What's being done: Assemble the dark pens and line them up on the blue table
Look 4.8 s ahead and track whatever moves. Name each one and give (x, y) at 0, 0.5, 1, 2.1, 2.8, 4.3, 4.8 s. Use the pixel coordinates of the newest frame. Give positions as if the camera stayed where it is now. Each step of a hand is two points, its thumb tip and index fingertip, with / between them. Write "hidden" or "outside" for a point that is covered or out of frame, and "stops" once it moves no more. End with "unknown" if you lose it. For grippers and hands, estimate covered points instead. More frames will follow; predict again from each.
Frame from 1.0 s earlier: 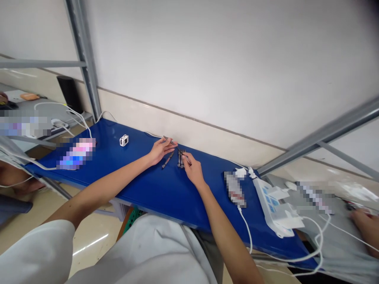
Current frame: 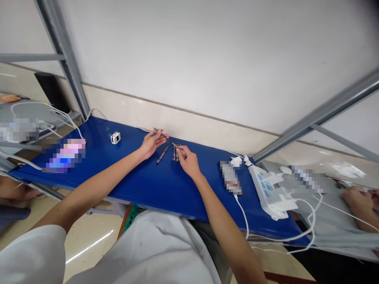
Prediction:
dark pen: (160, 133) (169, 141) (165, 137) (171, 145) (170, 142) stops
left hand: (162, 129)/(163, 131) (172, 140)/(173, 140) (168, 135)/(168, 136) (178, 149)/(176, 148) (177, 147)/(175, 146) stops

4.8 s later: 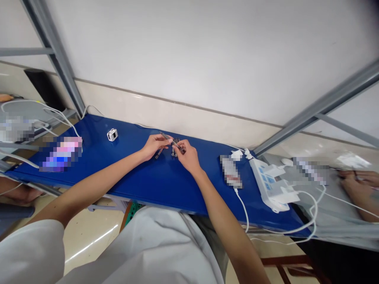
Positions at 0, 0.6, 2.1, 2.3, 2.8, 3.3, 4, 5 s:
dark pen: (166, 137) (166, 137) (176, 141) (173, 139) (196, 147) (203, 151) (201, 139) (180, 148)
dark pen: (159, 153) (159, 153) (159, 153) (159, 153) (159, 153) (159, 153) (159, 153) (158, 131)
left hand: (173, 140)/(172, 139) (173, 139)/(172, 140) (176, 141)/(176, 140) (176, 142)/(176, 139) (158, 220)/(166, 222) (118, 259)/(127, 242) (169, 173)/(170, 174) (159, 130)/(159, 127)
right hand: (174, 146)/(177, 146) (177, 144)/(175, 150) (184, 136)/(179, 148) (187, 135)/(182, 139) (209, 132)/(203, 139) (214, 141)/(211, 144) (215, 135)/(201, 139) (177, 144)/(179, 141)

